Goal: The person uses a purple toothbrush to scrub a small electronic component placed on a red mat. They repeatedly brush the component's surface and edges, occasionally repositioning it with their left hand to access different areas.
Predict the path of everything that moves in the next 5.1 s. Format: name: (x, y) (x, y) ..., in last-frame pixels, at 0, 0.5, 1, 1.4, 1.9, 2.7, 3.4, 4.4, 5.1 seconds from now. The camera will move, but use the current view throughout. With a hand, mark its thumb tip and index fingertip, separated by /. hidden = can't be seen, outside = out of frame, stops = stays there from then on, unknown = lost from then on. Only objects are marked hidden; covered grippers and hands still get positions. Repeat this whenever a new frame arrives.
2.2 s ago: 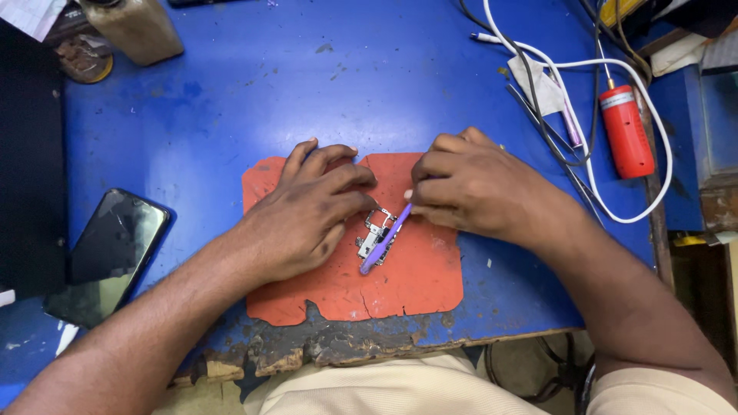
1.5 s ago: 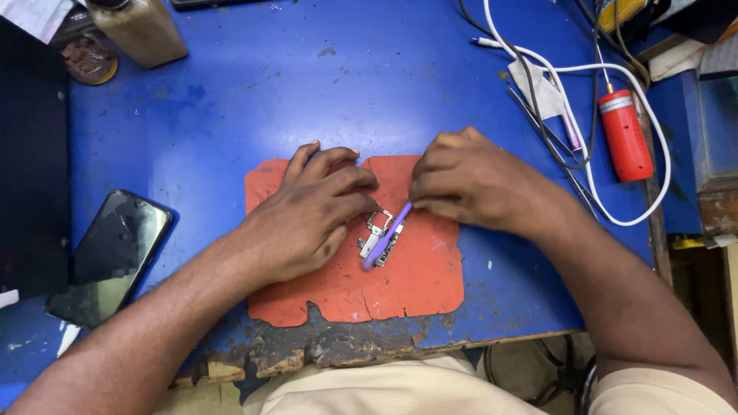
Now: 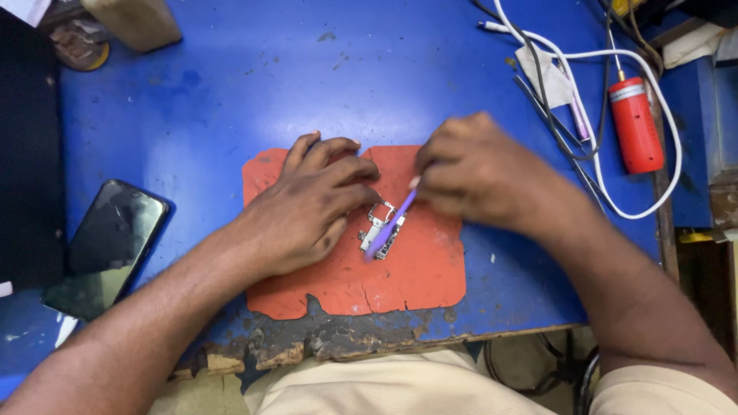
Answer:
purple toothbrush: (398, 214) (410, 200) (398, 215) (399, 223) (418, 206) (412, 205) (414, 193) (416, 189) (408, 199)
right hand: (428, 199)/(423, 189) (435, 201)/(429, 188) (440, 193)/(437, 184) (434, 203)/(430, 191) (450, 195)/(442, 182) (442, 198)/(439, 187) (435, 196)/(429, 184) stops

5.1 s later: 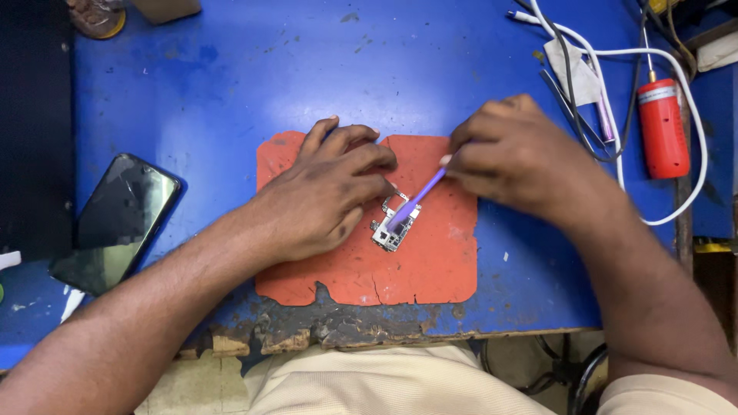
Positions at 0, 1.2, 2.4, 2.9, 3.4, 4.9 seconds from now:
purple toothbrush: (426, 190) (437, 189) (407, 219) (438, 187) (421, 218) (418, 202)

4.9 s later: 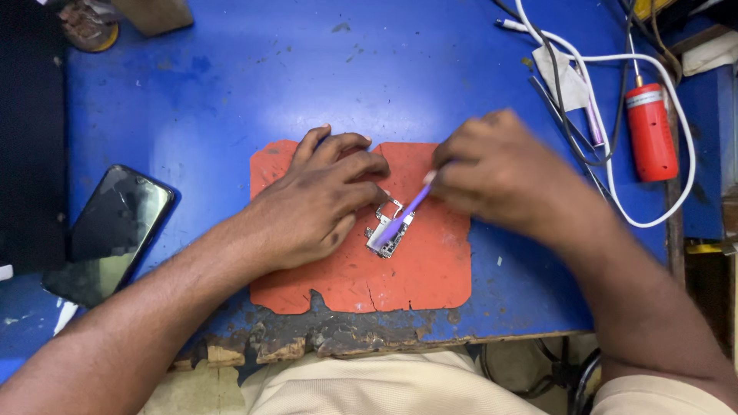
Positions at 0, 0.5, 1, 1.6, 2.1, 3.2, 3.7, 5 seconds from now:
purple toothbrush: (412, 206) (414, 203) (409, 214) (422, 192) (408, 212) (423, 189) (399, 227) (423, 204)
right hand: (440, 194)/(441, 186) (451, 201)/(449, 191) (444, 198)/(440, 190) (448, 193)/(448, 181) (442, 198)/(442, 188) (446, 190)/(442, 179) (442, 207)/(439, 199) (463, 197)/(462, 188)

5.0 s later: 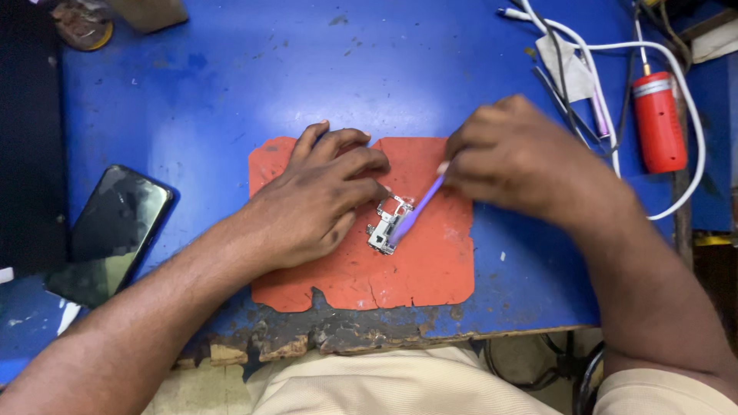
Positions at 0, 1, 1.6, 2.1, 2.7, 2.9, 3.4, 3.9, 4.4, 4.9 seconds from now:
purple toothbrush: (424, 201) (422, 194) (405, 218) (420, 185) (420, 176) (404, 197) (407, 208) (420, 193) (409, 214) (431, 187)
right hand: (465, 193)/(463, 184) (448, 194)/(445, 182) (440, 199)/(438, 189) (440, 183)/(439, 170) (448, 179)/(449, 168) (447, 190)/(446, 178) (438, 189)/(442, 181) (448, 195)/(447, 183) (458, 193)/(459, 182) (455, 185)/(449, 171)

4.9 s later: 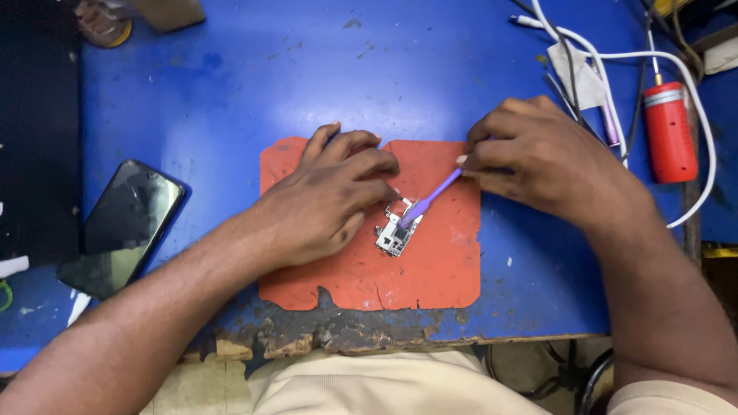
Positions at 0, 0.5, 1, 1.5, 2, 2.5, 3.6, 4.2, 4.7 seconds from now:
purple toothbrush: (438, 190) (420, 223) (430, 213) (429, 202) (414, 210) (434, 192) (416, 232) (420, 223) (436, 193)
right hand: (463, 189)/(456, 175) (456, 204)/(457, 196) (463, 199)/(465, 189) (468, 201)/(465, 189) (455, 196)/(458, 188) (453, 196)/(453, 188) (463, 213)/(461, 203) (467, 207)/(465, 197) (458, 194)/(463, 185)

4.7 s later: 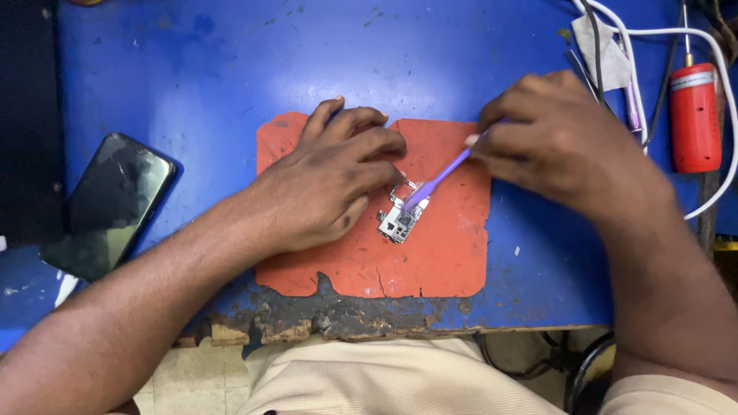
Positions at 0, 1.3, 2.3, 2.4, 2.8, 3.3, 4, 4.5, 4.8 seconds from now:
purple toothbrush: (446, 172) (442, 182) (423, 204) (441, 178) (439, 179) (429, 184) (413, 183) (425, 166) (433, 156)
small phone circuit board: (402, 213) (392, 173) (400, 208) stops
left hand: (361, 198)/(395, 182) (366, 211)/(384, 133) (371, 243)/(406, 173) (373, 242)/(408, 172) (375, 243)/(407, 176) (366, 209)/(410, 176) (362, 199)/(410, 173) (370, 193)/(409, 157) (357, 220)/(414, 145)
right hand: (470, 173)/(476, 164) (484, 172)/(470, 152) (444, 181)/(456, 157) (445, 164)/(461, 140) (465, 154)/(476, 145) (464, 159)/(470, 156) (442, 165)/(461, 153) (447, 157)/(464, 148) (453, 147)/(474, 137)

